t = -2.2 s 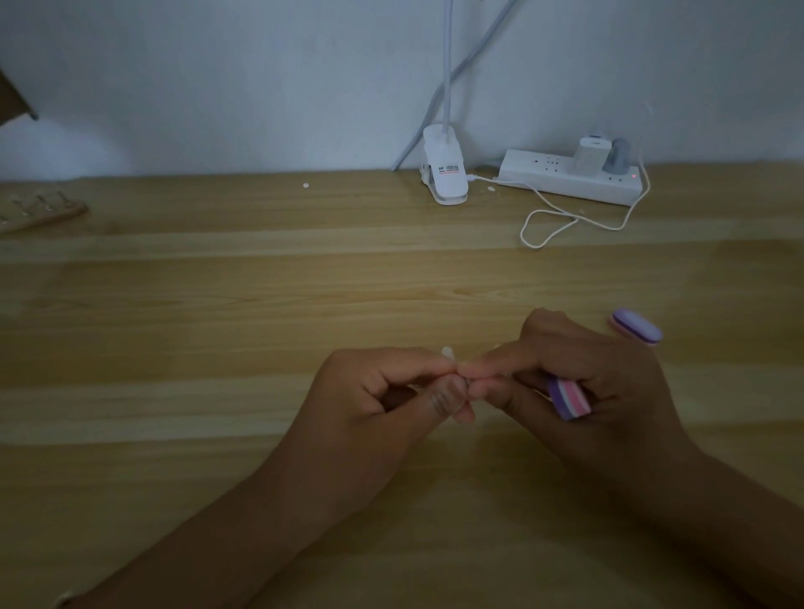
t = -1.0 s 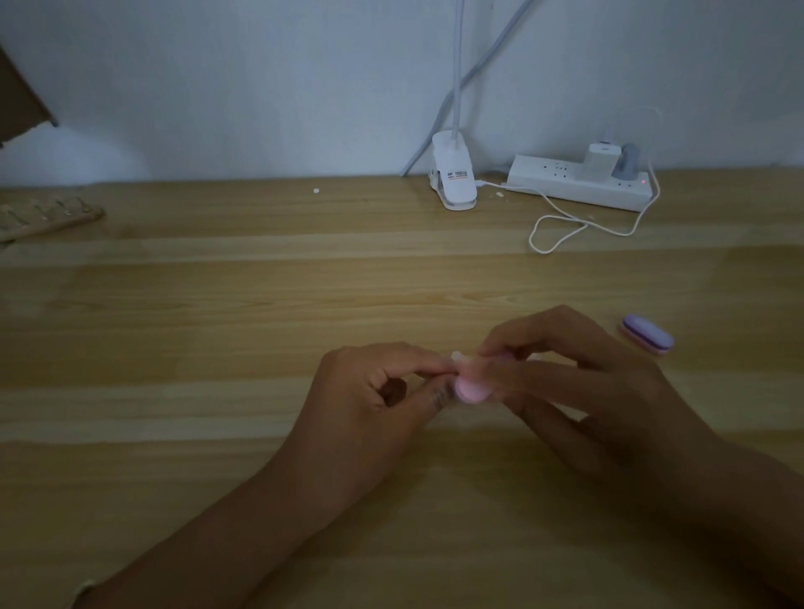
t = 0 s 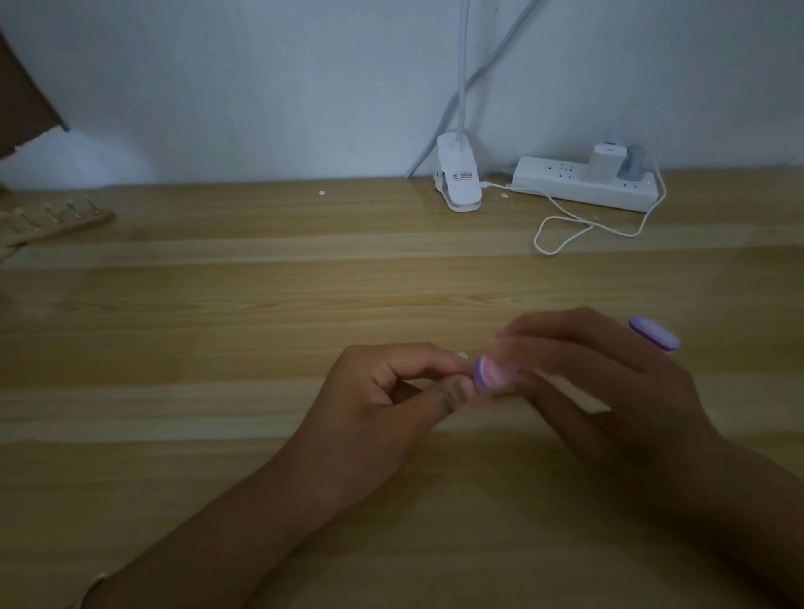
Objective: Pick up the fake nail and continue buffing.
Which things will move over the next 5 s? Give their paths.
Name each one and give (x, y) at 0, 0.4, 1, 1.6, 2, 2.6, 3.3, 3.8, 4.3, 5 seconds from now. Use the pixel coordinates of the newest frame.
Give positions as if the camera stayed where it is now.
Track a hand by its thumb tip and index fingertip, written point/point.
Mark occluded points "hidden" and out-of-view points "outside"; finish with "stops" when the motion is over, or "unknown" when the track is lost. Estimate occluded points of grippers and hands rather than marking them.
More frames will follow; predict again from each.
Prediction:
pink and purple nail buffer block: (492, 372) (511, 345) (507, 357) (495, 386) (518, 351) (505, 378) (510, 367) (480, 406) (483, 398) (544, 389)
left hand: (473, 388)/(487, 384) (467, 382)/(487, 381) (470, 384)/(489, 397) (469, 381)/(484, 420) (464, 374)/(471, 421) (460, 381)/(456, 423) (465, 379)/(463, 422) (470, 377)/(481, 419) (477, 394)/(486, 405) (477, 391)/(490, 389)
right hand: (518, 354)/(494, 344) (533, 340)/(513, 319) (538, 344)/(505, 337) (532, 359)/(498, 345) (550, 333)/(518, 319) (527, 356)/(497, 355) (526, 356)/(500, 333) (521, 376)/(477, 356) (528, 362)/(484, 344) (494, 402)/(474, 360)

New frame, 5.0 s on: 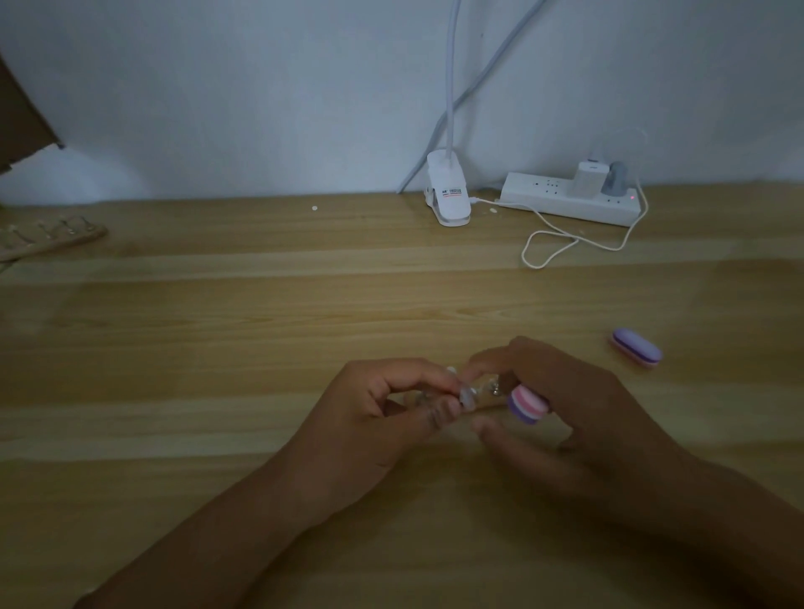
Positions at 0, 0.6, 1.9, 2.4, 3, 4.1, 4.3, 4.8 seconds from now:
pink and purple nail buffer block: (528, 403) (529, 380) (566, 381) (591, 392) (479, 385) (456, 409) (451, 412) (456, 404)
fake nail on metal peg: (466, 397) (475, 380) (477, 387) stops
left hand: (464, 405)/(476, 403) (438, 409)/(437, 366) (439, 406)/(435, 385) (490, 422)/(507, 389) (472, 398)/(481, 376) (446, 386)/(459, 366) (443, 385)/(455, 361) (461, 396)/(470, 378)
right hand: (480, 416)/(461, 374) (487, 385)/(480, 370) (504, 405)/(497, 378) (491, 421)/(478, 369) (489, 377)/(461, 355) (465, 503)/(448, 438) (478, 397)/(449, 371) (488, 386)/(462, 350)

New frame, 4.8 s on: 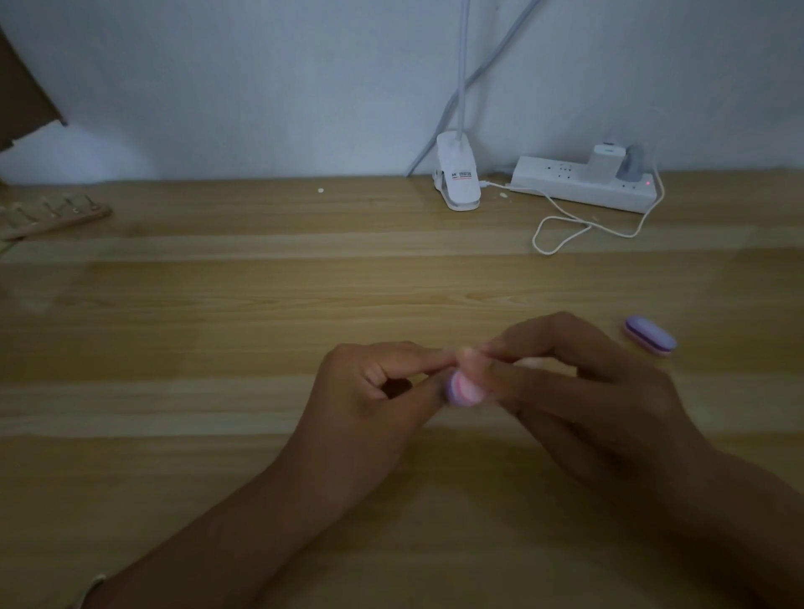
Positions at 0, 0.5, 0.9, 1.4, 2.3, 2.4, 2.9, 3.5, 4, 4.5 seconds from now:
pink and purple nail buffer block: (465, 388) (480, 370) (479, 376) (478, 388) (481, 376) (483, 370) (487, 370) (515, 330) (481, 371) (466, 396)
left hand: (471, 380)/(480, 361) (471, 372)/(481, 348) (467, 374)/(480, 359) (474, 375)/(496, 399) (475, 368)/(469, 418) (472, 368)/(472, 416) (463, 362)/(462, 409) (457, 362)/(463, 410) (473, 380)/(482, 384) (474, 382)/(474, 386)
right hand: (498, 371)/(473, 333) (505, 348)/(485, 322) (506, 360)/(484, 338) (506, 360)/(490, 343) (512, 350)/(490, 328) (515, 352)/(494, 327) (515, 347)/(487, 328) (538, 326)/(523, 301) (504, 359)/(480, 340) (479, 452)/(460, 439)

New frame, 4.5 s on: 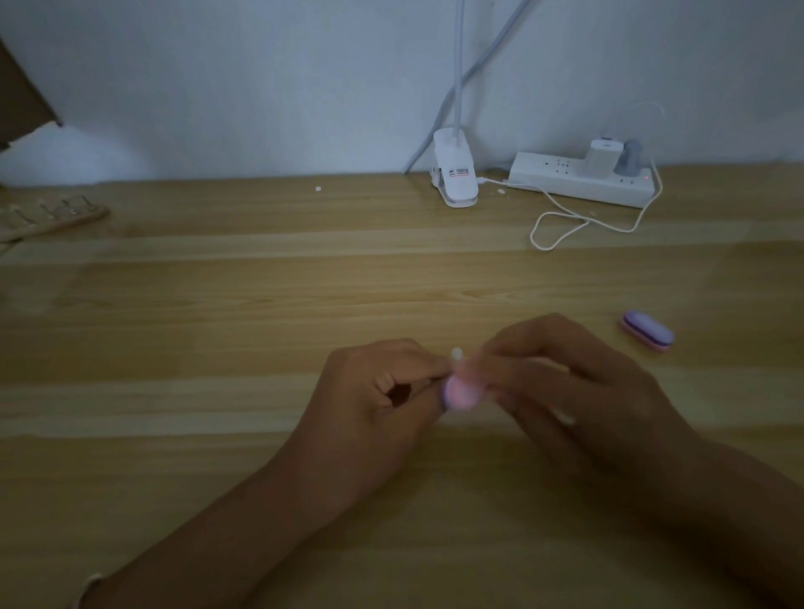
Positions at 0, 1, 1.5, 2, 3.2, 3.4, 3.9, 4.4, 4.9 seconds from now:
pink and purple nail buffer block: (462, 392) (463, 391) (486, 364) (484, 364) (482, 366) (475, 367) (465, 377) (501, 327) (480, 362)
left hand: (471, 378)/(471, 382) (459, 364)/(482, 361) (462, 359)/(477, 384) (459, 359)/(473, 388) (461, 359)/(457, 411) (462, 359)/(453, 408) (476, 357)/(460, 410) (469, 367)/(481, 397) (474, 370)/(479, 376)
right hand: (476, 448)/(457, 435) (501, 359)/(471, 346) (512, 352)/(486, 331) (510, 350)/(493, 331) (509, 355)/(483, 338) (504, 349)/(483, 326) (497, 353)/(477, 329) (522, 329)/(505, 304) (502, 354)/(481, 339)

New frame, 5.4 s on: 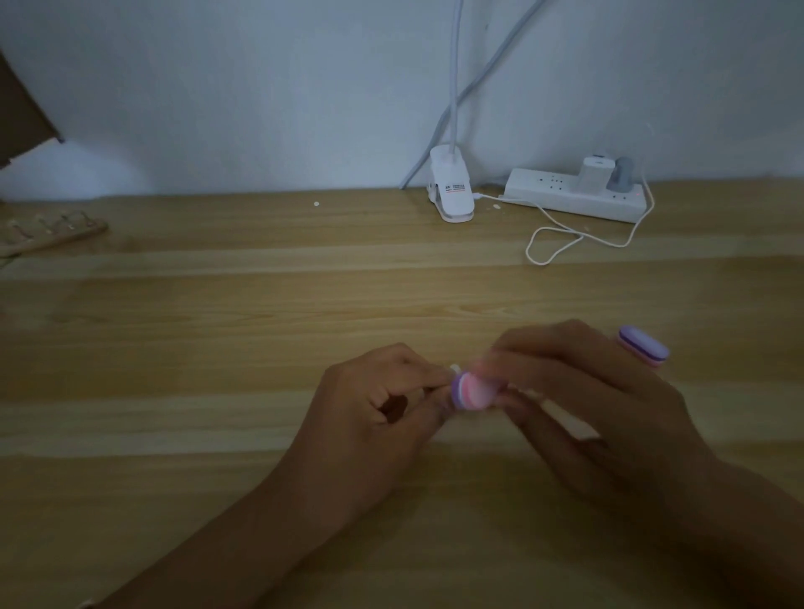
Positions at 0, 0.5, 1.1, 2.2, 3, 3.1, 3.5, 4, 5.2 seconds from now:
pink and purple nail buffer block: (474, 390) (446, 428) (452, 421) (476, 413) (487, 396) (471, 433) (486, 404) (523, 355) (597, 357)
fake nail on metal peg: hidden hidden hidden hidden (466, 412) (465, 410) (459, 402) (468, 387) (523, 360)
left hand: (468, 395)/(480, 389) (463, 399)/(484, 394) (460, 390)/(476, 380) (471, 391)/(484, 424) (463, 401)/(466, 452) (464, 396)/(466, 442) (458, 400)/(451, 444) (459, 390)/(481, 429) (447, 413)/(444, 348)
right hand: (506, 367)/(478, 345) (461, 448)/(439, 435) (486, 392)/(458, 374) (503, 389)/(476, 374) (512, 374)/(483, 360) (505, 399)/(471, 388) (510, 390)/(480, 369) (539, 352)/(519, 334) (527, 368)/(528, 349)

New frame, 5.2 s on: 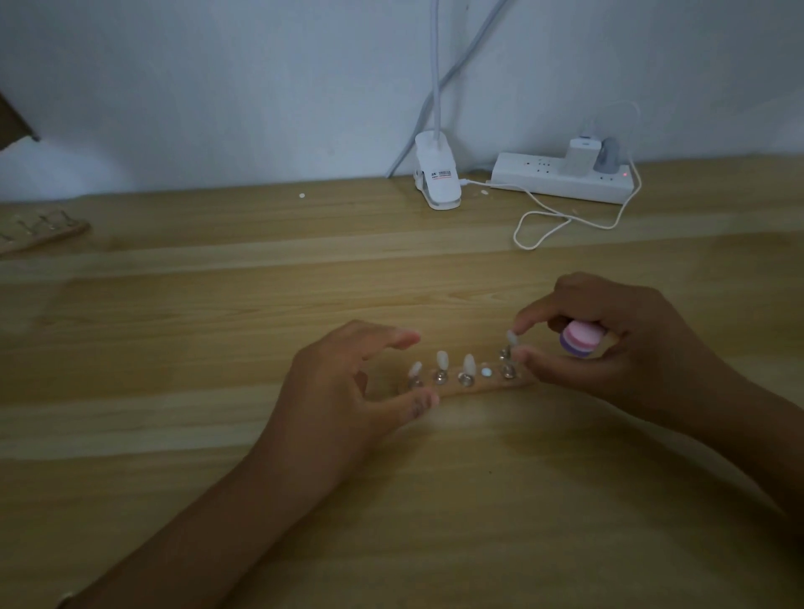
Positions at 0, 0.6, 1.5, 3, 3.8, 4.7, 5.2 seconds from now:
pink and purple nail buffer block: (582, 338) (566, 348) (550, 335) (443, 393) (447, 400) (459, 391) (481, 352)
fake nail on metal peg: (509, 344) (485, 368) stops
fake nail on metal peg: (509, 372) (513, 357) (458, 373) hidden hidden hidden (463, 388)
left hand: (435, 399)/(430, 335) (423, 396)/(428, 365) (454, 388)/(468, 376) (461, 381)/(462, 394) (448, 382)/(472, 370) (466, 396)/(467, 421) (457, 398)/(472, 404)
right hand: (513, 352)/(514, 333) (505, 375)/(511, 357) (508, 354)/(487, 327) (476, 365)/(445, 351) (477, 370)/(447, 356) (491, 359)/(460, 345) (511, 338)/(481, 325)

